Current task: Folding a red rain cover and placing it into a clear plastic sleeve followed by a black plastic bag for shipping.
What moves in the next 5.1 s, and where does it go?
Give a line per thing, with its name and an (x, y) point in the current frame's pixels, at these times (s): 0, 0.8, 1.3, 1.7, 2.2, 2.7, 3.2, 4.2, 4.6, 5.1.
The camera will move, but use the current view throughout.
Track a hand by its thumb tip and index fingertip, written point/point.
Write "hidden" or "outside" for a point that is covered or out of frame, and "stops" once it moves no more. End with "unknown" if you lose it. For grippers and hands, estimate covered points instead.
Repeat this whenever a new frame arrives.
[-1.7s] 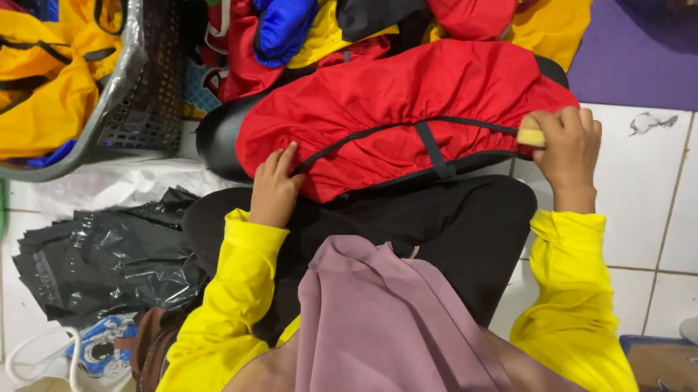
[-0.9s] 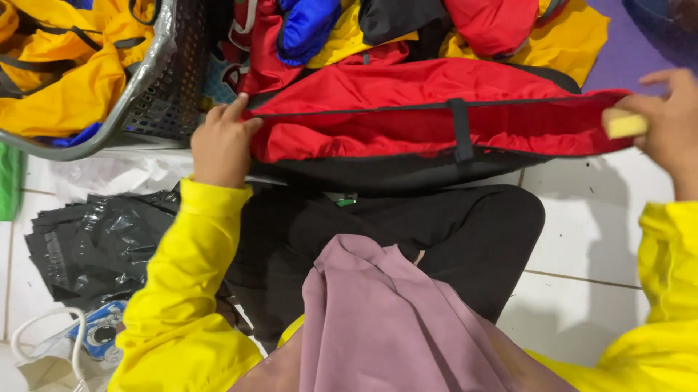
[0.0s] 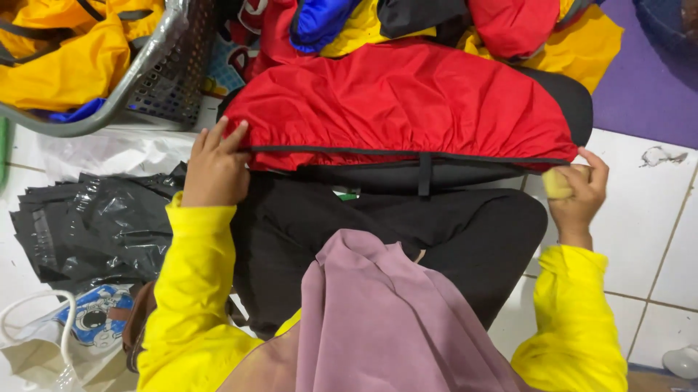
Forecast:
red rain cover with black trim: (401, 109) (392, 115) (395, 110) (384, 110) (374, 117) (391, 107) (395, 114) (390, 112) (385, 115) (393, 113)
yellow sponge: (557, 184) (413, 98) (382, 127) (449, 88) (393, 49) (314, 42) (443, 137) (591, 122) (509, 93) (425, 115)
left hand: (242, 164)/(249, 157) (393, 168)/(401, 157) (395, 171)/(401, 158) (370, 165)/(381, 140) (368, 169)/(375, 146) (372, 169)/(373, 148) (401, 174)/(415, 154) (422, 186)/(439, 159) stops
right hand: (556, 176)/(559, 168) (428, 109)/(428, 99) (399, 129)/(398, 119) (442, 103)/(453, 99) (386, 60)/(395, 50) (316, 51)/(324, 36) (444, 141)/(453, 129) (580, 119)/(593, 125) (511, 104)/(519, 100) (437, 119)/(441, 111)

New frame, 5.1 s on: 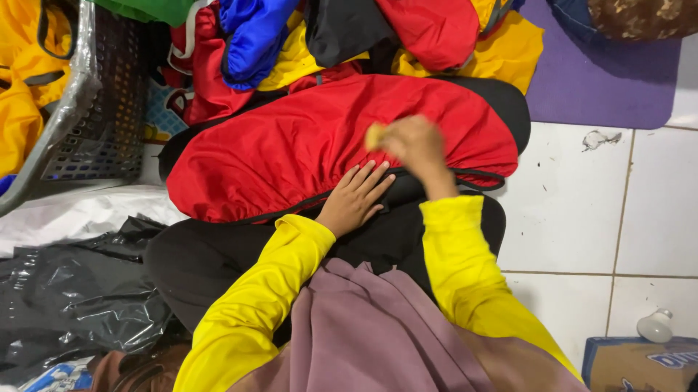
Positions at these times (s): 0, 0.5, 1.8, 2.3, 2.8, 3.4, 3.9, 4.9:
red rain cover with black trim: (344, 139) (342, 141) (321, 158) (395, 123) outside (350, 121) (337, 134) (348, 126)
yellow sponge: (375, 137) (393, 154) (484, 220) (512, 164) (543, 102) (478, 159) (484, 170) (505, 168)
left hand: (385, 207)/(393, 179) (384, 206)/(394, 177) (416, 128)/(412, 114) (531, 149)/(473, 74) unknown
right hand: (386, 140)/(390, 131) (399, 151)/(406, 139) (466, 221)/(498, 215) (434, 177)/(463, 163) (510, 97)/(549, 84) (469, 165)/(482, 142) (457, 178)/(490, 150) (494, 166)/(507, 154)

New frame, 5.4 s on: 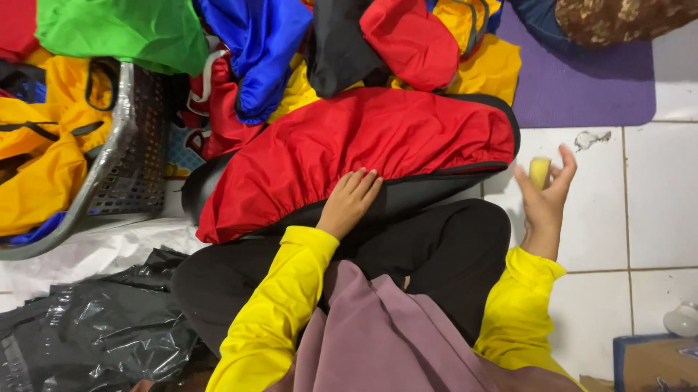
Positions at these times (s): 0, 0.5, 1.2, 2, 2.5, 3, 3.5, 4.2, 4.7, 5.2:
yellow sponge: (539, 173) (423, 133) (496, 103) (350, 165) (365, 149) (334, 165) (295, 161) (281, 117) (287, 115) (437, 114)
left hand: (372, 190)/(380, 180) (377, 195)/(381, 183) (379, 203)/(383, 180) (378, 208)/(384, 185) (376, 228)/(381, 193) (356, 229)/(358, 193) (354, 220)/(363, 199) (350, 219)/(355, 201) (356, 229)/(357, 196) (386, 229)/(389, 187)
right hand: (515, 171)/(557, 149) (426, 138)/(425, 132) (477, 115)/(495, 94) (358, 164)/(352, 152) (366, 153)/(369, 135) (338, 164)/(336, 155) (303, 160)/(305, 151) (274, 129)/(283, 122) (283, 127)/(294, 120) (428, 123)/(439, 119)

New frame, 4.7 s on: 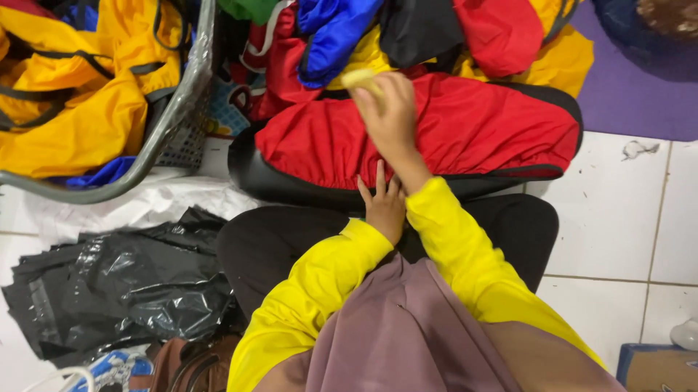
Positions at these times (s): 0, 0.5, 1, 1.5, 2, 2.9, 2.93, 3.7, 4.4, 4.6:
red rain cover with black trim: (425, 131) (408, 131) (402, 133) (407, 134) (408, 136) (415, 130) (415, 130) (408, 136) (383, 137) (401, 135)
yellow sponge: (361, 83) (511, 103) (569, 118) (583, 121) (581, 136) (429, 158) (426, 155) (531, 99) (534, 126) (551, 168)
left hand: (403, 212)/(408, 178) (432, 215)/(446, 173) (437, 210)/(454, 174) (439, 208)/(457, 174) (440, 209)/(459, 177) (436, 208)/(452, 178) (436, 209)/(453, 177) (440, 197)/(449, 165) (253, 174)/(214, 168) (324, 157)/(300, 112)
right hand: (355, 95)/(367, 89) (499, 111)/(511, 109) (557, 121)/(566, 123) (571, 121)/(581, 125) (574, 141)/(581, 140) (436, 159)/(447, 144) (436, 157)/(445, 142) (521, 105)/(531, 106) (526, 126)/(540, 133) (562, 159)/(563, 169)

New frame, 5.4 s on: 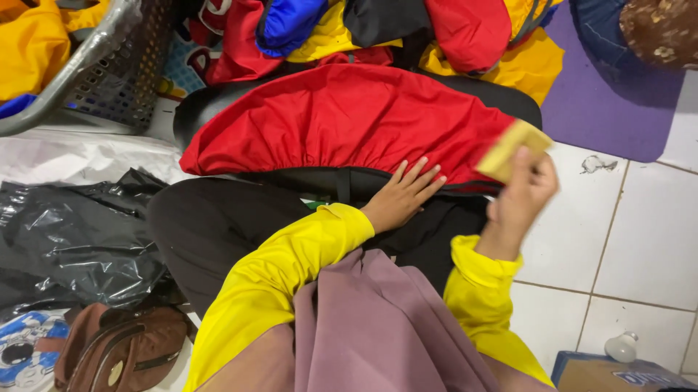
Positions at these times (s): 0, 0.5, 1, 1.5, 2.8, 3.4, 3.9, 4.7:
red rain cover with black trim: (349, 122) (334, 117) (331, 117) (335, 117) (334, 117) (340, 118) (367, 105) (365, 108)
yellow sponge: (513, 151) (390, 138) (415, 138) (413, 148) (501, 100) (384, 145) (394, 149) (341, 13)
left hand: (418, 208)/(444, 177) (418, 208)/(429, 199) (408, 191)/(419, 157) (399, 191)/(412, 161) (403, 158)/(389, 123) (228, 149)/(210, 146) (379, 168)/(358, 118) (389, 184)/(385, 149)
right hand: (521, 152)/(521, 152) (400, 126)/(388, 120) (423, 133)/(431, 128) (409, 148)/(419, 139) (489, 98)/(500, 107) (380, 152)/(390, 144) (387, 154)/(394, 148) (348, 7)/(342, 9)

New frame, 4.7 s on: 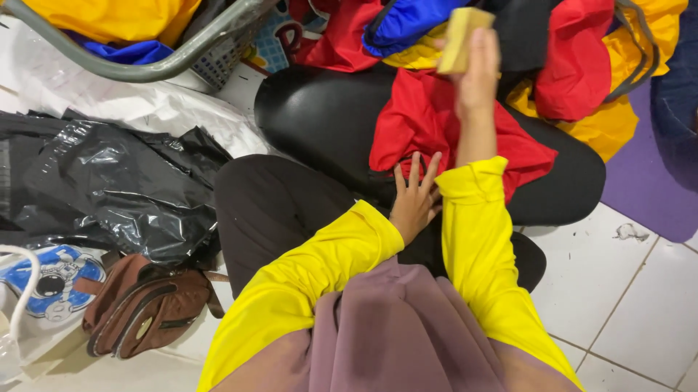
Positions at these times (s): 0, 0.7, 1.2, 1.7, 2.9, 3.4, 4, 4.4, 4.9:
red rain cover with black trim: (442, 131) (446, 136) (449, 134) (455, 136) (439, 131) (443, 133) (439, 137) (443, 137) (439, 147)
yellow sponge: (464, 39) (443, 77) (512, 122) (487, 189) (473, 133) (533, 135) (429, 163) (436, 165) (475, 156)
left hand: (443, 209)/(451, 175) (436, 203)/(443, 169) (441, 206)/(455, 170) (450, 222)/(469, 183) (449, 203)/(441, 160) (439, 195)/(449, 164) (386, 161)/(372, 143) (405, 173)/(399, 139) (408, 162)/(399, 134)
right hand: (476, 37)/(463, 35) (437, 81)/(446, 77) (509, 119)/(521, 122) (498, 184)/(496, 189) (474, 136)/(485, 135) (533, 136)/(537, 141) (425, 171)/(437, 165) (431, 170)/(442, 167) (472, 156)/(477, 157)

